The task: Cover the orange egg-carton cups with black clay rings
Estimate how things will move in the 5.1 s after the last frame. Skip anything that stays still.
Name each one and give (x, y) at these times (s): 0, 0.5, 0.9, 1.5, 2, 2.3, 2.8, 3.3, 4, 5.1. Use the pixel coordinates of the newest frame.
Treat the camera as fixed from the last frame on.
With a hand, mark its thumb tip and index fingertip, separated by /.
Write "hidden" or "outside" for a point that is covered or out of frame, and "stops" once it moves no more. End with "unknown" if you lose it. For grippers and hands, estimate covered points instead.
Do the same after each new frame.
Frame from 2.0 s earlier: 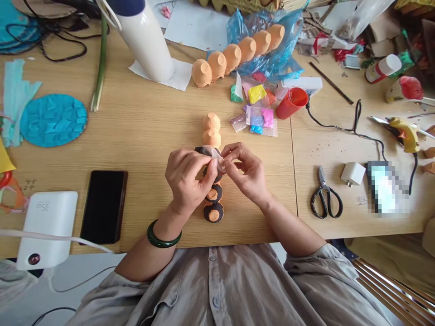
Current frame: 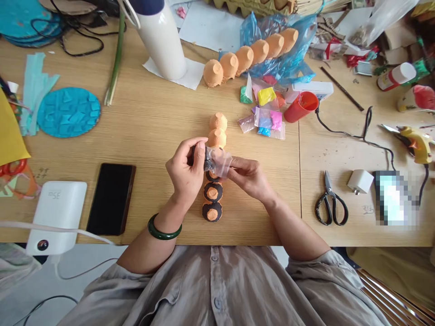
small clear bag of black clay: (209, 160) (210, 160) (208, 160) (209, 158) (203, 154) (204, 150) (209, 150) (222, 160) (221, 157) (226, 162)
left hand: (202, 140)/(206, 141) (204, 141)/(208, 143) (200, 141)/(206, 141) (202, 142)/(208, 142) (190, 134)/(194, 135) (192, 136)/(193, 134) (197, 141)/(198, 135) (213, 149)/(213, 144) (209, 148)/(210, 142) (215, 152)/(217, 147)
right hand: (217, 170)/(210, 168) (211, 174)/(212, 170) (217, 171)/(215, 169) (215, 171)/(216, 170) (230, 153)/(229, 156) (236, 148)/(234, 148) (241, 145)/(238, 149) (232, 149)/(239, 161) (230, 149)/(240, 165) (231, 150)/(237, 166)

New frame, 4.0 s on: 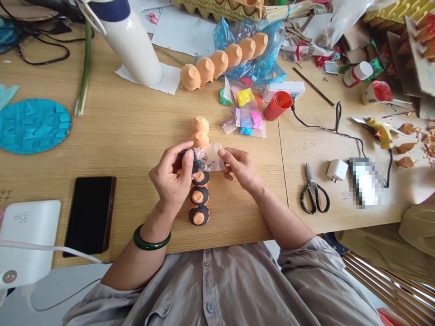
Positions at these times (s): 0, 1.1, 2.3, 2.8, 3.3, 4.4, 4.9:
small clear bag of black clay: (202, 159) (208, 164) (238, 108) stops
small piece of black clay: hidden hidden (215, 145) (203, 155) (201, 157) hidden hidden
left hand: (191, 151)/(192, 146) (197, 155)/(200, 149) (205, 156)/(208, 145) (200, 152)/(203, 154) (196, 152)/(205, 158) (211, 161)/(214, 154) (207, 158)/(208, 162)
right hand: (210, 150)/(224, 165) (212, 152)/(221, 167) (232, 128)/(214, 132) (208, 155)/(202, 142) (205, 154)/(207, 157) (206, 152)/(208, 166) (204, 152)/(204, 172)

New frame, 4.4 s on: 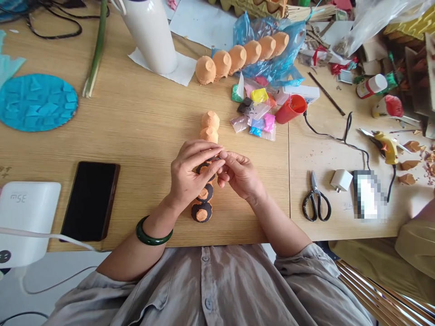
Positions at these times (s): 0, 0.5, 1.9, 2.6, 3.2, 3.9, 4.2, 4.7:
small piece of black clay: hidden hidden hidden (225, 151) (217, 144) (220, 148) (218, 151) (216, 156)
left hand: (222, 158)/(225, 151) (218, 156)/(218, 159) (220, 158)/(220, 158) (217, 158)/(212, 133) (203, 142)/(202, 136) (211, 148)/(210, 137) (212, 145)/(210, 139) (209, 149)/(207, 133)
right hand: (220, 150)/(217, 164) (217, 149)/(213, 169) (221, 153)/(215, 167) (227, 144)/(224, 152) (218, 137)/(220, 143) (221, 144)/(220, 150) (218, 146)/(218, 153) (225, 146)/(215, 154)

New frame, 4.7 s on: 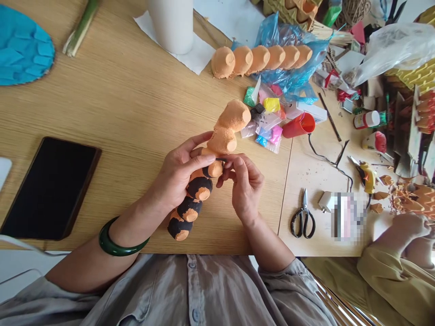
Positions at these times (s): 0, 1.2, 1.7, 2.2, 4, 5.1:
orange egg-carton strip with black clay rings: (210, 173) (211, 170) (209, 171) (208, 172) (210, 172) (221, 171)
left hand: (217, 154)/(214, 134) (217, 156)/(218, 155) (213, 155)/(215, 160) (216, 162)/(213, 160) (218, 166)/(207, 165) (220, 171)/(225, 161)
right hand: (236, 156)/(222, 161) (222, 159)/(220, 166) (221, 161)/(220, 170) (220, 162)/(218, 170) (220, 160)/(221, 169) (226, 159)/(226, 162)

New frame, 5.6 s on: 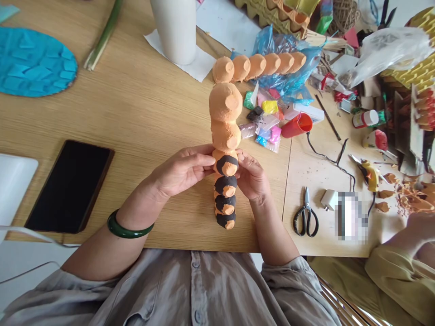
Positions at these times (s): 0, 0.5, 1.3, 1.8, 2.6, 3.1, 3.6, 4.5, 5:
orange egg-carton strip with black clay rings: (226, 164) (224, 165) (225, 164) (220, 165) (212, 170) stops
right hand: (235, 153)/(234, 161) (235, 154)/(232, 161) (235, 153)/(233, 161) (230, 155)/(229, 164) (219, 159)/(221, 167) (224, 155)/(226, 165) (220, 156)/(224, 167) stops

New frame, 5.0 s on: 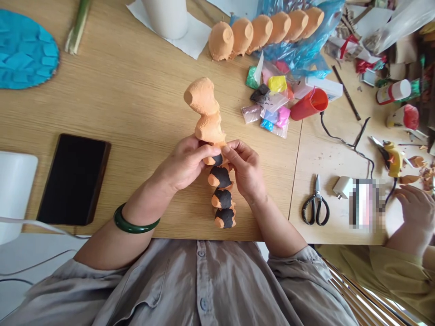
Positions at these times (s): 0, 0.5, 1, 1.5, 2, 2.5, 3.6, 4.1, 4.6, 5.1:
orange egg-carton strip with black clay rings: (216, 159) (216, 160) (222, 153) (222, 156) (225, 154) (227, 152) (223, 150) (214, 151) (221, 154) (231, 153)
left hand: (226, 148)/(214, 149) (221, 146)/(213, 143) (220, 135)/(221, 138) (225, 143)/(224, 153) (226, 151)/(227, 153) (226, 154)/(229, 154) (222, 141)/(224, 146) (213, 125)/(215, 135) (220, 129)/(222, 141) (216, 119)/(227, 139)
right hand: (219, 140)/(224, 153) (220, 142)/(225, 154) (231, 139)/(228, 145) (231, 143)/(229, 149) (232, 141)/(230, 145) (231, 139)/(229, 142) (234, 135)/(229, 144) (221, 141)/(222, 146) (227, 155)/(229, 152) (240, 135)/(236, 146)

